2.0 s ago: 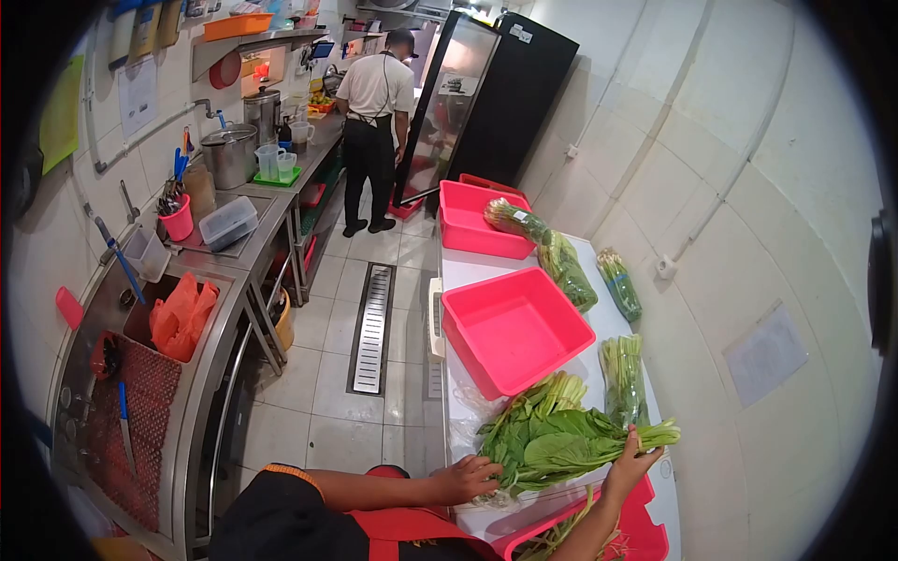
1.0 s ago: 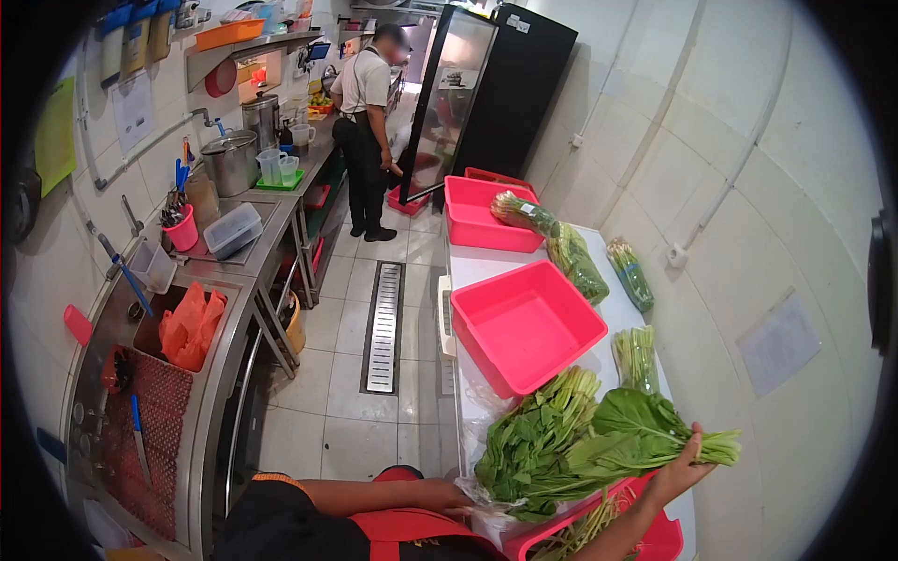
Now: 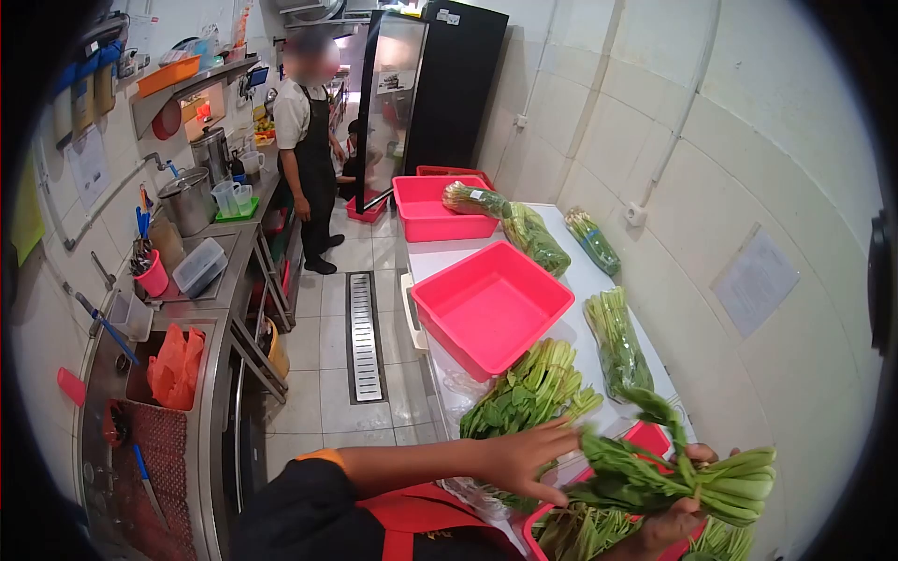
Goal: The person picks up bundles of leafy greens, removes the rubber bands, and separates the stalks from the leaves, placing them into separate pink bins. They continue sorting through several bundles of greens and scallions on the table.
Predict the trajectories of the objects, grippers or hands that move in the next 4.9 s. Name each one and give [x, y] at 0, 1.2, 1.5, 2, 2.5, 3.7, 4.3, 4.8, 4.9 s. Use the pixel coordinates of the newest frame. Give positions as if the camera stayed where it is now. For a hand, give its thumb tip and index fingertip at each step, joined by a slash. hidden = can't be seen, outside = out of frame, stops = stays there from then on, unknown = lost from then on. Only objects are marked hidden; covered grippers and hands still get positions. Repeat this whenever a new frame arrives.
bundle of leafy greens: [671, 480] [597, 411] [606, 420] [594, 429] [594, 432] [566, 485] [602, 459] [618, 499] [607, 507]
tan rubber band: hidden [612, 389] [626, 407] [619, 419] [633, 432] hidden hidden hidden hidden
left hand: [561, 495]/[587, 461] [608, 430]/[599, 412] [604, 445]/[594, 419] [596, 451]/[588, 427] [600, 447]/[593, 423] [602, 478]/[602, 476] [615, 447]/[620, 464] [654, 476]/[652, 490] [641, 487]/[636, 501]
right hand: [694, 508]/[728, 443] [637, 422]/[637, 406] [625, 423]/[622, 429] [619, 434]/[613, 441] [634, 444]/[639, 437] [641, 473]/[649, 466] [687, 523]/[694, 522] [670, 497]/[673, 486] [662, 493]/[666, 484]

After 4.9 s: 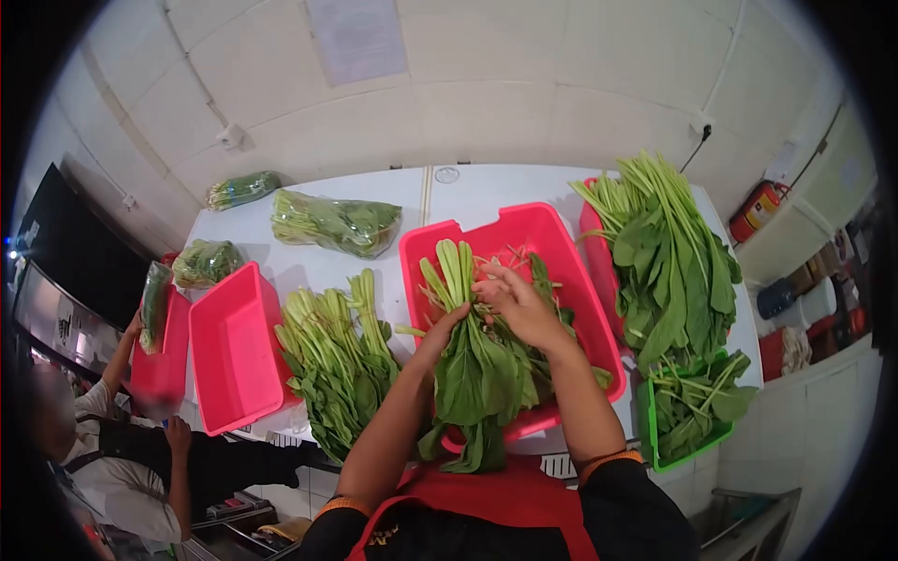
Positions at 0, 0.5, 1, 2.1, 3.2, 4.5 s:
bundle of leafy greens: [466, 358] [477, 358] [474, 363] [465, 367] [465, 380] [491, 362]
left hand: [466, 301]/[484, 310] [490, 324]/[498, 318] [486, 326]/[486, 314] [482, 329]/[487, 324] [459, 311]/[478, 312] [486, 332]/[482, 302]
right hand: [485, 287]/[484, 267] [497, 297]/[493, 288] [501, 288]/[495, 283] [533, 254]/[529, 254] [567, 237]/[545, 234] [495, 282]/[486, 281]

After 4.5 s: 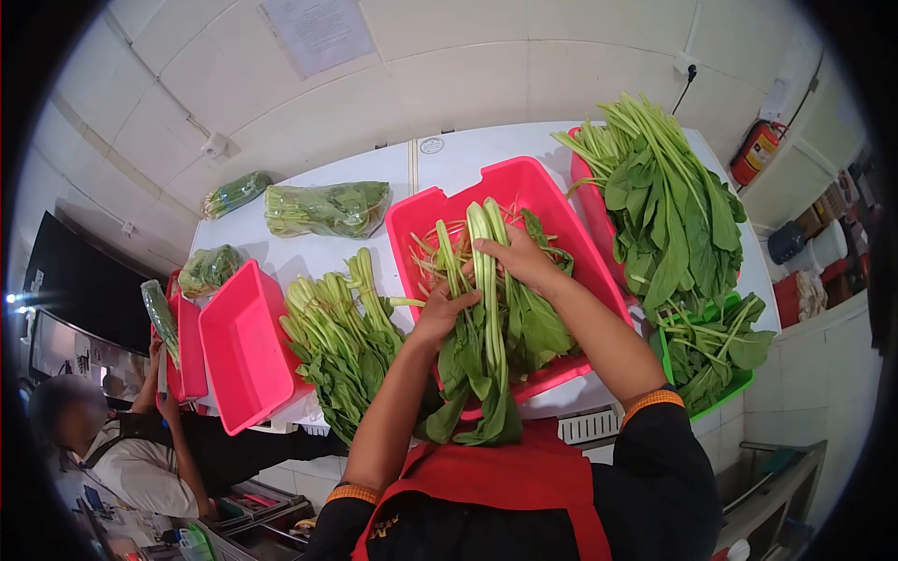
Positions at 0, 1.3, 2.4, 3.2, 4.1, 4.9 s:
bundle of leafy greens: [488, 323] [499, 310] [710, 164] [656, 191] [673, 186] [673, 186]
small leafy stalk: hidden hidden hidden [448, 288] [452, 326] [480, 316]
left hand: [479, 293]/[474, 263] [455, 300]/[472, 259] [446, 271]/[454, 289] [443, 275]/[441, 250] [445, 272]/[447, 265] [463, 284]/[475, 274]
right hand: [481, 239]/[473, 241] [501, 220]/[493, 225] outside [641, 139]/[654, 99] [482, 324]/[493, 291] [465, 287]/[471, 264]

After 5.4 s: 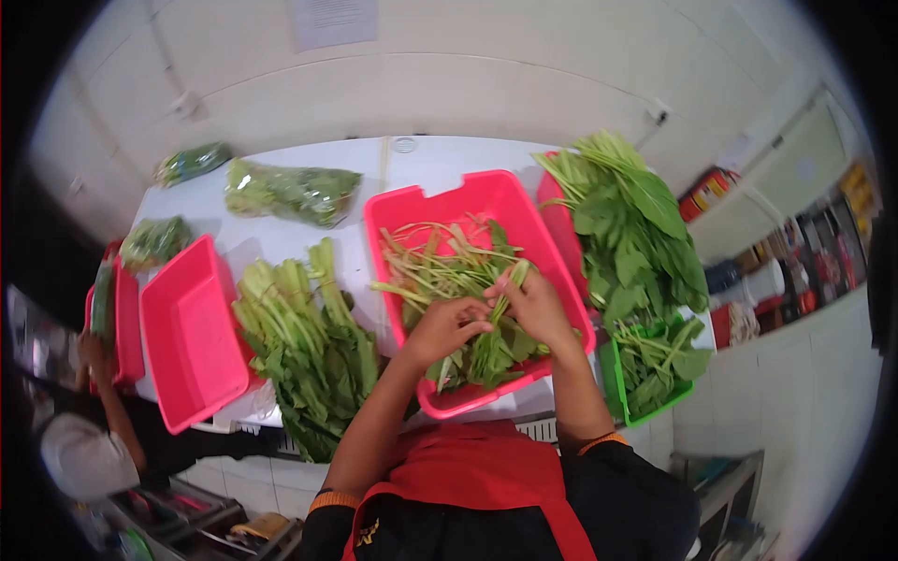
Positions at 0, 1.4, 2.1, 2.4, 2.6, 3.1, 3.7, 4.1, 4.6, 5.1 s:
thick-stemmed bundle of leafy greens: [292, 351] [290, 353] [309, 331] [328, 318] [356, 286] [351, 313] [346, 320] [353, 327] [345, 328] [364, 335]
tan rubber band: hidden hidden [300, 286] [327, 281] [365, 242] [344, 257] [334, 269] [356, 299] hidden hidden
left hand: [486, 325]/[482, 314] [305, 319]/[270, 326] [343, 321]/[305, 294] [369, 304]/[311, 278] [405, 285]/[330, 236] [363, 280]/[361, 256] [353, 292]/[346, 271] [368, 306]/[357, 278] [366, 310]/[341, 293] [366, 316]/[355, 285]
right hand: [500, 279]/[502, 277] [737, 317]/[749, 304] [372, 314]/[359, 283] [376, 292]/[388, 290] [404, 228]/[410, 222] [411, 282]/[394, 251] [404, 295]/[398, 272] [393, 307]/[386, 303] [516, 268]/[526, 254] [450, 280]/[463, 244]

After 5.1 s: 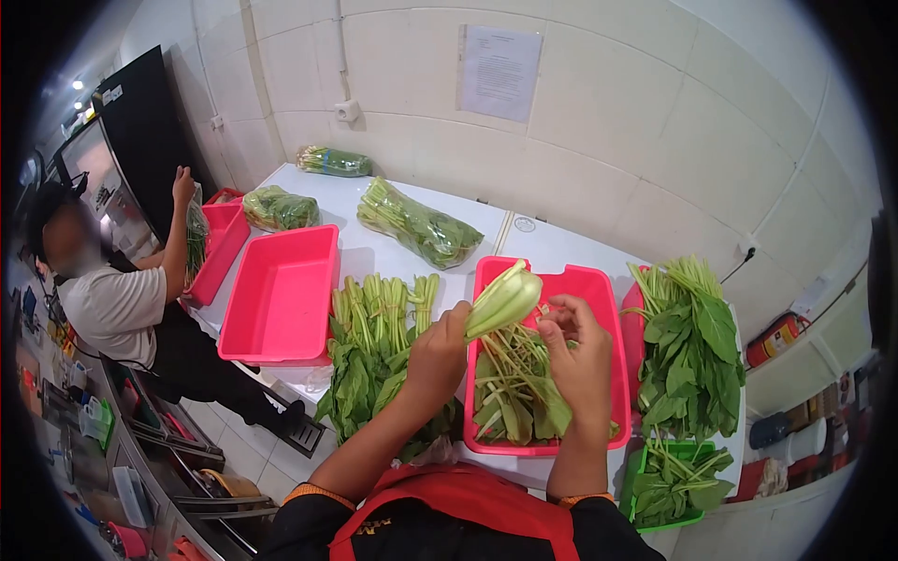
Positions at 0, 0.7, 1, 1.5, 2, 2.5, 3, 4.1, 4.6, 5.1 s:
thick-stemmed bundle of leafy greens: [456, 344] [454, 354] [361, 307] [321, 245] [352, 257] [420, 291] [415, 309] [445, 313] [447, 322] [465, 329]
left hand: [460, 334]/[463, 307] [480, 356]/[486, 330] [374, 287]/[369, 263] [343, 186]/[308, 144] [269, 170]/[276, 154] [429, 249]/[438, 171] [419, 256]/[419, 236] [429, 251]/[452, 245] [454, 277]/[440, 238] [454, 290]/[468, 263]
right hand: [538, 321]/[555, 302] [575, 312]/[575, 292] [618, 300]/[639, 269] [408, 438]/[400, 386] [500, 410]/[476, 359] [497, 358]/[504, 322] [457, 320]/[460, 283] [464, 293]/[472, 266] [470, 304]/[477, 281] [461, 310]/[473, 266]

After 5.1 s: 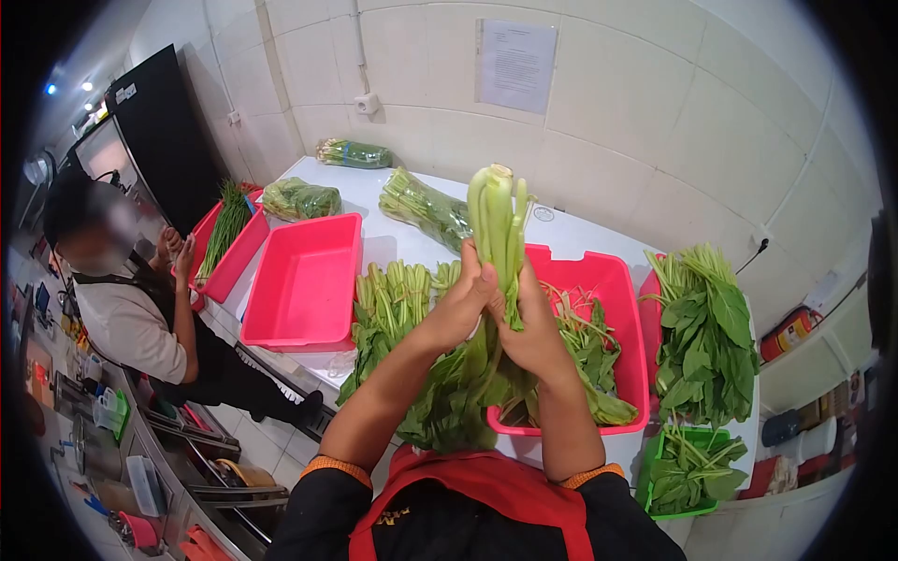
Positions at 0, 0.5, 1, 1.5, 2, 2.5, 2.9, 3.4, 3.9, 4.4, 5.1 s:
thick-stemmed bundle of leafy greens: [494, 302] [520, 300] [749, 314] [708, 331] [707, 317] [709, 315] [702, 318] stops
slim bundle of leafy greens: hidden hidden [449, 333] [449, 333] [449, 333] [449, 333] [453, 335] [433, 324] [500, 361] [490, 349] [489, 356]
left hand: [485, 262]/[495, 241] [536, 370]/[510, 277] [446, 422]/[468, 388] [416, 372]/[418, 354] [425, 371]/[426, 352] [449, 330]/[448, 321] [465, 315]/[436, 294] [435, 286]/[422, 270] [542, 354]/[547, 324] [515, 353]/[524, 322] [509, 355]/[509, 329]
right hand: [492, 281]/[503, 240] [531, 254]/[542, 226] [795, 167]/[788, 173] [711, 278]/[720, 281] [734, 302]/[731, 323] [748, 298]/[735, 313] [724, 294]/[720, 308] [725, 294]/[731, 299] [607, 350]/[608, 269] [583, 314]/[593, 278] [549, 325]/[553, 312]

